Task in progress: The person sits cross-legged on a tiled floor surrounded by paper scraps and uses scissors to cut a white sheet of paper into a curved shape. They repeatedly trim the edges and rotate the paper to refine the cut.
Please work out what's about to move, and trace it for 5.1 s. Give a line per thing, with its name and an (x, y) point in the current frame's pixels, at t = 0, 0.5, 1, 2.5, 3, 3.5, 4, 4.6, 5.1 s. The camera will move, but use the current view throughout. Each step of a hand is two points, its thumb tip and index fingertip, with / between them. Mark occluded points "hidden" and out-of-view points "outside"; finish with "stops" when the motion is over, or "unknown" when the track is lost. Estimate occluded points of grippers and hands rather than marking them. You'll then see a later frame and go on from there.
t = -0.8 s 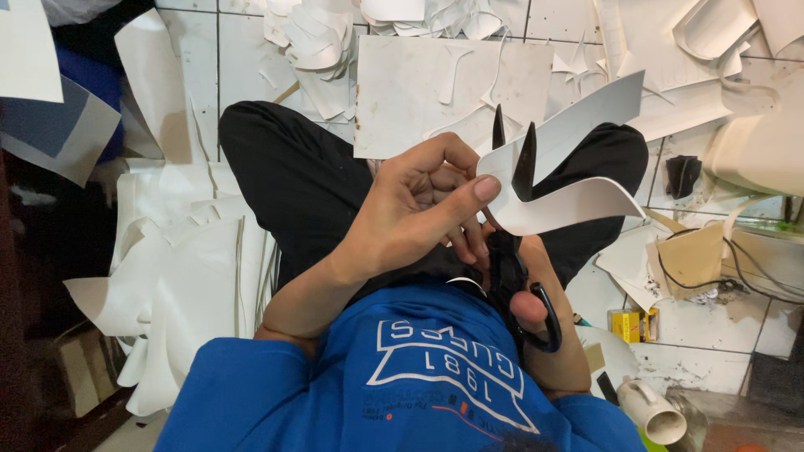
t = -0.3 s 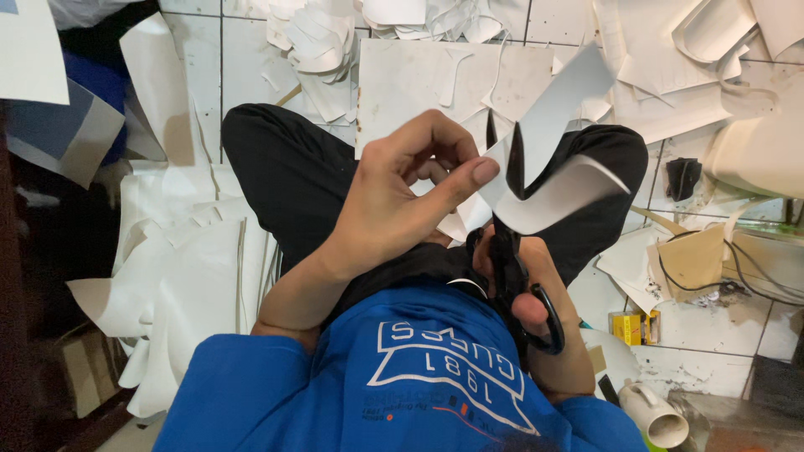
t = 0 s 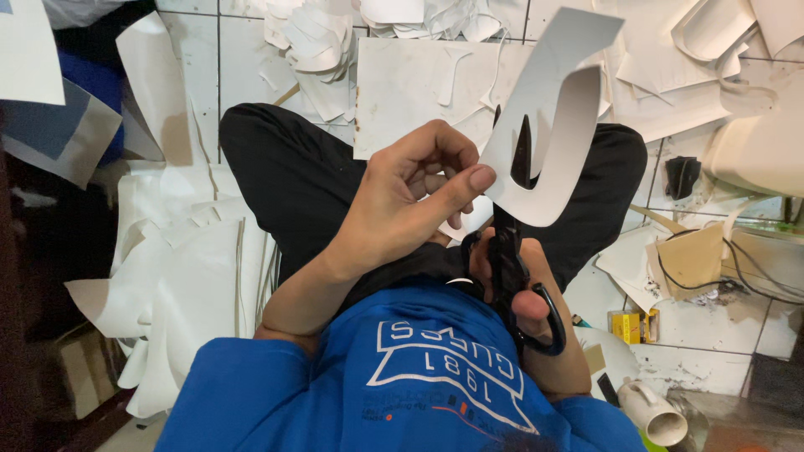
black scissors: (507, 232) (493, 245) (509, 233) (512, 237) (514, 239) (516, 222) (517, 212) (509, 220) (558, 179)
curved white paper cutout: (543, 119) (488, 132) (500, 119) (513, 157) (521, 158) (512, 175) (501, 194) (451, 188) (453, 202)
left hand: (488, 181)/(473, 182) (491, 170)/(448, 52) (483, 175)/(461, 108) (505, 187)/(496, 140) (513, 195)/(512, 143) (501, 208)/(507, 153) (487, 214)/(512, 167) (432, 195)/(480, 159) (477, 185)/(476, 158)
right hand: (544, 314)/(492, 287) (481, 299)/(486, 265) (543, 314)/(488, 287) (506, 312)/(489, 286) (505, 307)/(483, 277) (507, 292)/(488, 281) (513, 293)/(481, 259) (519, 288)/(507, 281) (464, 231)/(513, 202)

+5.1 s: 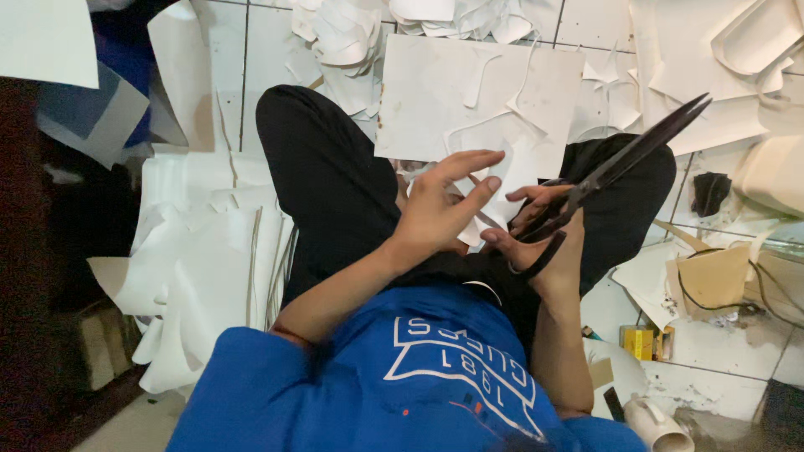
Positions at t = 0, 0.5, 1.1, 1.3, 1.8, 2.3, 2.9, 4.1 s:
black scissors: (584, 191) (581, 176) (603, 197) (595, 205) (591, 229) (533, 243) (617, 219) (573, 228)
curved white paper cutout: (475, 207) (464, 182) hidden hidden hidden hidden hidden hidden
white sheet with pencil outlines: (505, 201) (505, 201) (505, 201) (502, 185) (532, 231) (573, 240) hidden (537, 103)
left hand: (501, 192)/(502, 164) (475, 199)/(478, 185) (460, 157)/(447, 164) (498, 224)/(460, 213) (494, 153)/(501, 158) (517, 184)/(530, 179) (426, 112)/(439, 140) (520, 154)/(493, 94)
right hand: (483, 237)/(535, 211) (517, 189)/(532, 194) (570, 225)/(593, 225) (566, 226)/(582, 232) (569, 271)/(558, 243) (523, 307)/(516, 265) (620, 290)/(560, 248) (546, 300)/(525, 232)

